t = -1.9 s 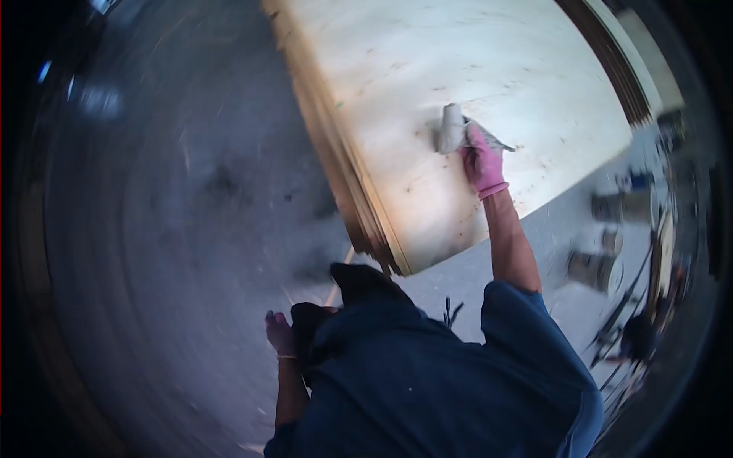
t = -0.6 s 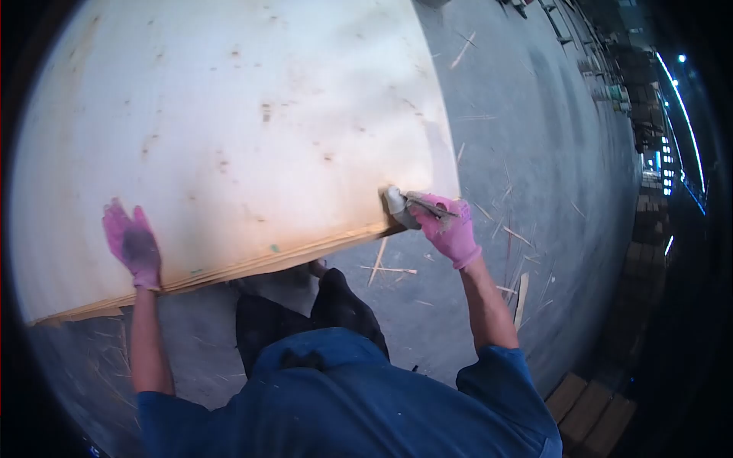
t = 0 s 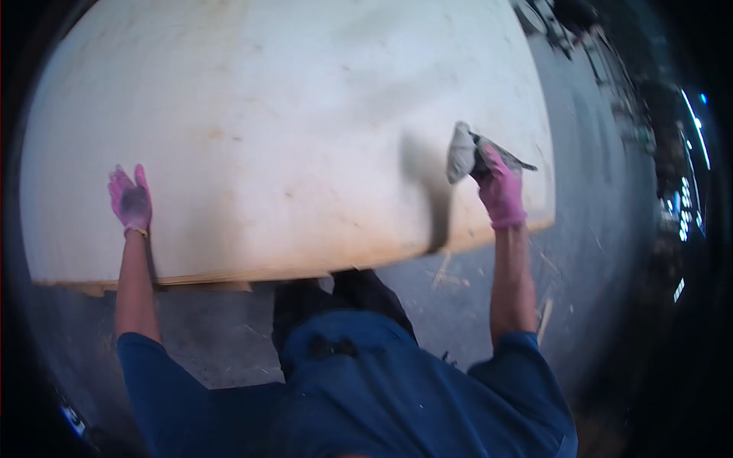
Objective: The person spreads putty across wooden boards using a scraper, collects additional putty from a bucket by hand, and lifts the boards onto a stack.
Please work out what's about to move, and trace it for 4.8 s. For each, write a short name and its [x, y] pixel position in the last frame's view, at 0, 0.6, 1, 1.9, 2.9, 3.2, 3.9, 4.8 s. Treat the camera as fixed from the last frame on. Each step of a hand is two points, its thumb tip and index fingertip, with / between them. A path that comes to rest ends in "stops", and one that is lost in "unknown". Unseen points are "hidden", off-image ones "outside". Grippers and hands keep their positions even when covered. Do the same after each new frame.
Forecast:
metal scraper loaded with putty: [473, 150] [268, 5] [239, 113] [196, 280] [55, 104] [44, 189] [53, 276] [45, 255]
left hand: [140, 167]/[118, 165] [121, 172]/[100, 177] [127, 170]/[105, 168] [93, 238]/[74, 237] [32, 215]/[26, 214] [33, 215]/[28, 213] [31, 252]/[26, 249] unknown
right hand: [480, 154]/[480, 142] outside [246, 120]/[245, 111] [202, 288]/[200, 274] [51, 105]/[58, 96] [44, 194]/[46, 190] [55, 281]/[52, 274] [42, 253]/[45, 250]

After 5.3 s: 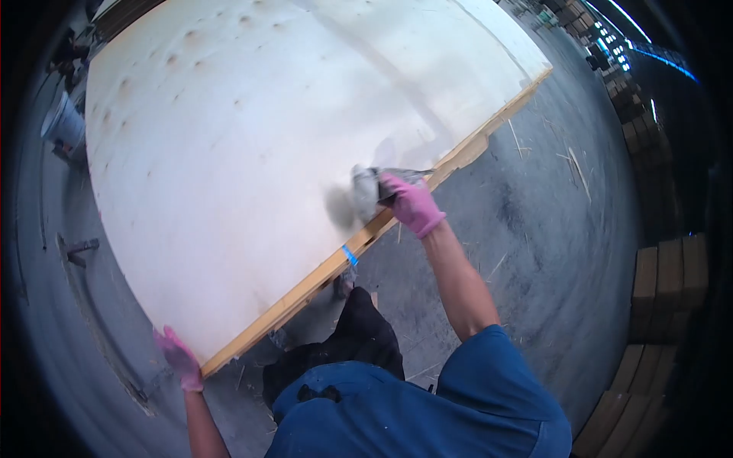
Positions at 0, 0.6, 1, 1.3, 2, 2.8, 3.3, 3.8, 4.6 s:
metal scraper loaded with putty: [379, 185] [489, 102] [405, 130] [210, 195] [186, 359] [43, 168] [72, 49] [124, 14] hidden
large pale plywood sheet: [309, 109] [363, 81] [257, 73] [335, 53] stops
left hand: [169, 332]/[159, 324] [180, 330]/[171, 327] [166, 315]/[162, 313] [157, 348]/[150, 338] [203, 447]/[209, 445] [115, 368]/[121, 369] [46, 206]/[51, 212] [63, 86]/[64, 90] [115, 10]/[118, 10]
right hand: [384, 173]/[378, 168] [493, 97]/[492, 99] [408, 120]/[402, 117] [213, 191]/[206, 188] [193, 364]/[183, 353] [43, 159]/[44, 163] unknown

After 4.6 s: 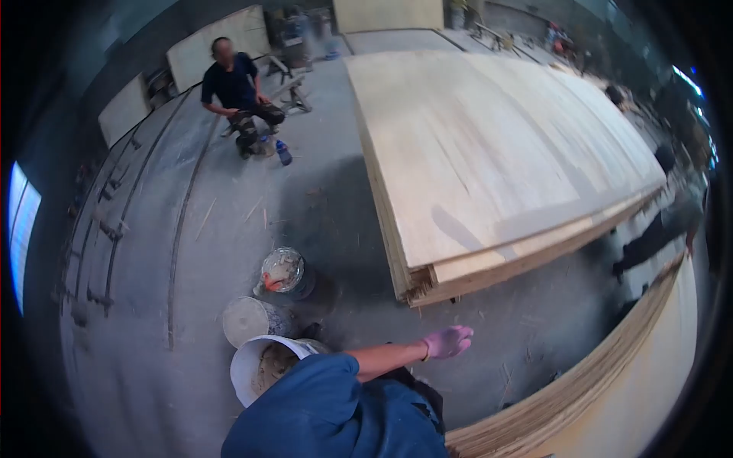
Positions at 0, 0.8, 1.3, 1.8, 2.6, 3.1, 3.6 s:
metal scraper loaded with putty: hidden outside [503, 456] [605, 428] outside [250, 421] [273, 397]
left hand: [467, 343]/[468, 337] [494, 363]/[494, 359] [518, 352]/[516, 352] [542, 322]/[540, 321] [530, 353]/[525, 353] [462, 440]/[456, 438] outside
right hand: outside/[542, 457] outside outside [607, 432]/[606, 428] outside [245, 413]/[246, 411] [282, 408]/[265, 396]

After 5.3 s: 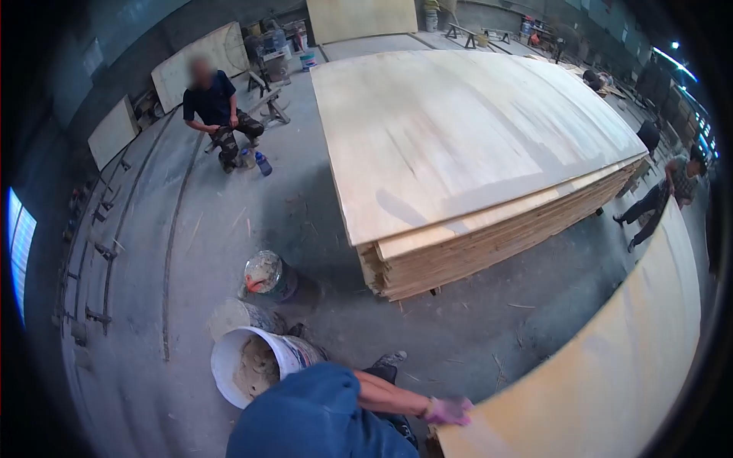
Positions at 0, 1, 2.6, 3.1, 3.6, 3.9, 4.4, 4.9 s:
large pale plywood sheet: hidden [592, 395] [374, 137] [401, 149] [421, 158] [431, 163] [427, 386] [427, 386]
white plastic putty bucket: [259, 366] [259, 366] hidden hidden hidden hidden hidden [241, 378]

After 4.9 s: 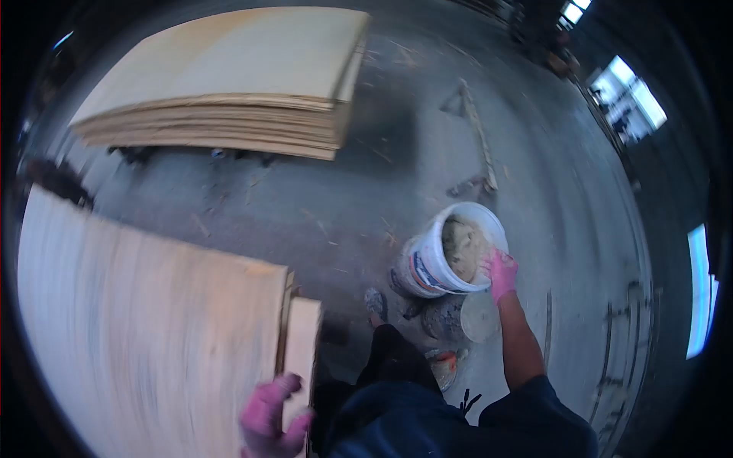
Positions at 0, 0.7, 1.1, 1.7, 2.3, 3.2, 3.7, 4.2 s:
metal scraper loaded with putty: hidden [446, 251] [454, 264] [444, 258] [449, 218] [466, 201] outside hidden
left hand: [304, 408]/[288, 379] [435, 260]/[422, 251] [450, 261]/[436, 252] [452, 257]/[436, 250] [422, 227]/[409, 216] [451, 262]/[447, 252] unknown
right hand: [489, 250]/[485, 251] [438, 246]/[446, 255] [449, 260]/[451, 266] [440, 260]/[437, 259] [451, 208]/[434, 207] [466, 202]/[454, 201] outside unknown

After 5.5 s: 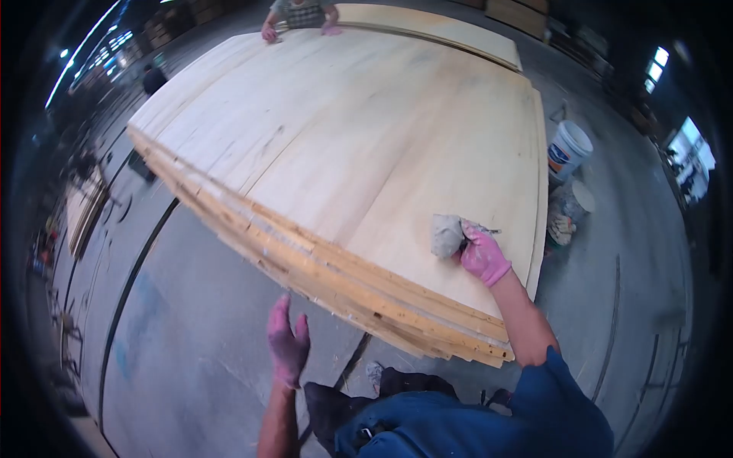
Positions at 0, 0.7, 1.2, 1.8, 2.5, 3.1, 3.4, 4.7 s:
metal scraper loaded with putty: [458, 232] [372, 192] [319, 170] [337, 89] [280, 148] [204, 141] [209, 127] [204, 86]
left hand: [299, 318]/[285, 296] [233, 135]/[231, 122] [232, 123]/[229, 111] [229, 113]/[223, 105] [189, 123]/[188, 116] [186, 126]/[188, 112] [162, 120]/[160, 114] [166, 101]/[164, 96]
right hand: [463, 223]/[450, 219] [368, 189]/[376, 191] [321, 167]/[328, 162] [332, 87]/[346, 85] [278, 146]/[288, 145] [200, 144]/[205, 140] [206, 127]/[213, 127] [201, 86]/[209, 83]

